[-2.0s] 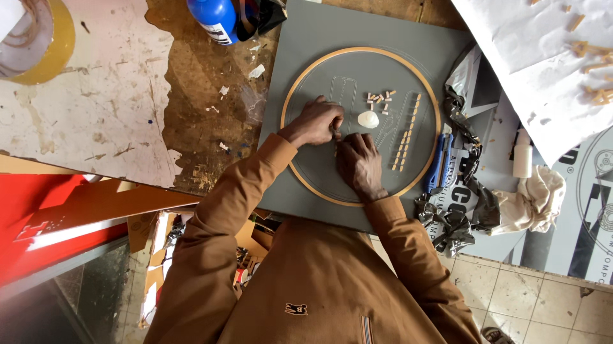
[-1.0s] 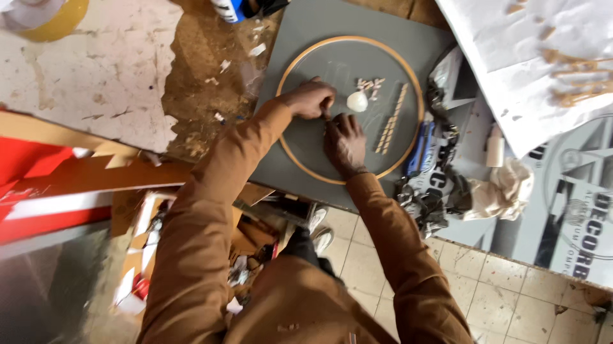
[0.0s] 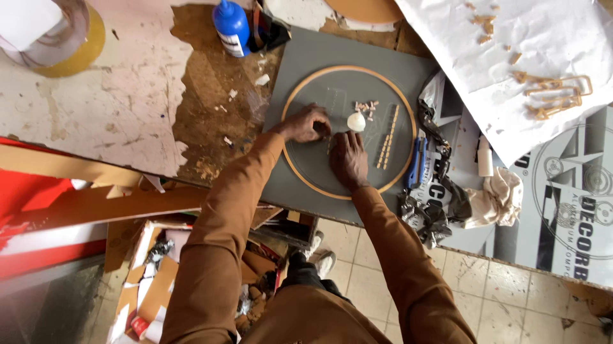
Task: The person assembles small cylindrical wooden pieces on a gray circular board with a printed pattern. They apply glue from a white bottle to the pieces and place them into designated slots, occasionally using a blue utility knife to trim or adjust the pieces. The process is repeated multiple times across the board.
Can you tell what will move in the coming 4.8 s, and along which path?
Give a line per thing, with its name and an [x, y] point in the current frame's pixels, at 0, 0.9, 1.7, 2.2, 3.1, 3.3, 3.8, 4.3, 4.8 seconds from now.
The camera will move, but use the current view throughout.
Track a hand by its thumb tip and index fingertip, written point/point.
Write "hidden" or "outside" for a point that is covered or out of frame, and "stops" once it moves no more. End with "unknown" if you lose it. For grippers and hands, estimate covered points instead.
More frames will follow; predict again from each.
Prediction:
small white glue bottle: [356, 121] [356, 121] [356, 121] [356, 121] [356, 121] [356, 121] [359, 124] [359, 125] [380, 126]
left hand: [328, 138]/[329, 131] [330, 140]/[329, 135] [331, 140]/[326, 138] [328, 138]/[325, 135] [331, 127]/[331, 129] [329, 123]/[329, 125] stops
right hand: [331, 143]/[338, 141] [330, 148]/[329, 145] [332, 148]/[329, 144] [330, 147]/[329, 145] [342, 140]/[341, 135] [369, 131]/[381, 121] [351, 129]/[360, 121] [363, 136]/[373, 127] [374, 130]/[384, 126]

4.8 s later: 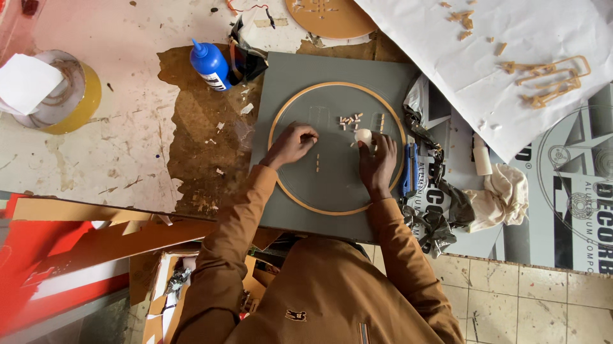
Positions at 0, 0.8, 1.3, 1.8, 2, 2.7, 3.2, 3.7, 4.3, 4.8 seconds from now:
small white glue bottle: [363, 138] [362, 141] [349, 147] stops
blue utility knife: [410, 168] [410, 168] [410, 168] [410, 168] [408, 152] [410, 165] [366, 195] [355, 202] stops
small cylindrical wooden piece: hidden [350, 135] [330, 141] [341, 154] [357, 162] [343, 161] [343, 156] [343, 160] [347, 163] [343, 167]
left hand: [313, 139]/[317, 139] [351, 141]/[354, 139] [327, 143]/[329, 134] [338, 154]/[342, 147] [355, 163]/[358, 155] [341, 161]/[342, 156] [343, 157]/[343, 152] [340, 157]/[340, 154] [346, 159]/[345, 160] [340, 166]/[340, 166]
right hand: [359, 141]/[369, 136] [358, 145]/[368, 141] [345, 154]/[355, 136] [371, 148]/[382, 129] [403, 144]/[412, 133] [401, 158]/[412, 143] [369, 164]/[357, 164] [346, 166]/[338, 169] [351, 168]/[342, 173] [345, 171]/[338, 179]

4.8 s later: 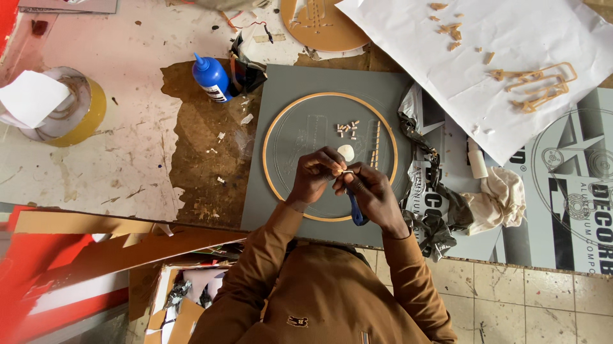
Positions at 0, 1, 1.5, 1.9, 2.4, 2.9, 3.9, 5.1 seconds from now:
blue utility knife: [355, 203] [377, 202] [411, 193] [414, 179] stops
small cylindrical wooden piece: [341, 171] [331, 154] [318, 155] [313, 155] [313, 152] [305, 150] stops
left hand: [339, 170]/[338, 170] [328, 156]/[332, 150] [318, 155]/[318, 150] [313, 155]/[313, 150] [311, 150]/[311, 147] [304, 149]/[305, 145] [309, 153]/[314, 151] [306, 150]/[310, 147]
right hand: [343, 174]/[336, 182] [363, 156]/[360, 169] [417, 146]/[414, 147] [435, 146]/[436, 140] [400, 151]/[411, 141] [342, 150]/[349, 133] [328, 145]/[339, 151] [327, 149]/[338, 153]

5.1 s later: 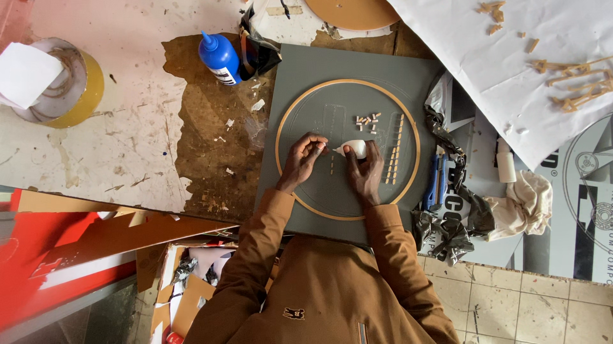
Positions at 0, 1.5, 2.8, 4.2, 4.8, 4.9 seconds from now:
small white glue bottle: [353, 149] [354, 149] [355, 151] [395, 126] [389, 122] [389, 122]
right hand: [346, 145]/[357, 150] [347, 145]/[357, 151] [349, 146]/[358, 151] [387, 128]/[401, 117] [395, 141]/[402, 132] [358, 152]/[356, 147]

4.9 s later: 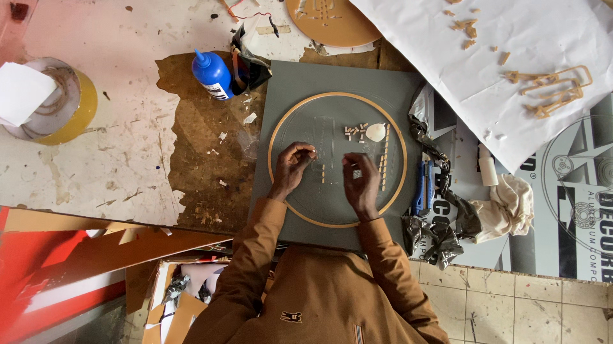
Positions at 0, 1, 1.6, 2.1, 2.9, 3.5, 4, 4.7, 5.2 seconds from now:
left hand: [313, 153]/[313, 149] [321, 152]/[320, 149] [318, 151]/[318, 155] [319, 153]/[316, 154] [320, 155]/[317, 156] stops
right hand: [347, 160]/[345, 156] [325, 153]/[324, 153] [323, 157]/[321, 156] [331, 160]/[330, 158] [328, 175]/[325, 171] [327, 175]/[325, 170] [321, 176]/[321, 167] stops

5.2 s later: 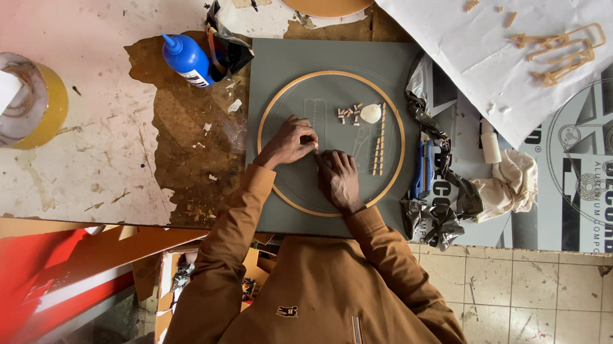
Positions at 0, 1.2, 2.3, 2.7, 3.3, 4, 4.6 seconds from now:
right hand: [316, 168]/[315, 159] [318, 164]/[316, 157] [315, 166]/[315, 160] [316, 166]/[313, 155] [330, 157]/[325, 144] [322, 164]/[316, 148] [312, 164]/[316, 157]

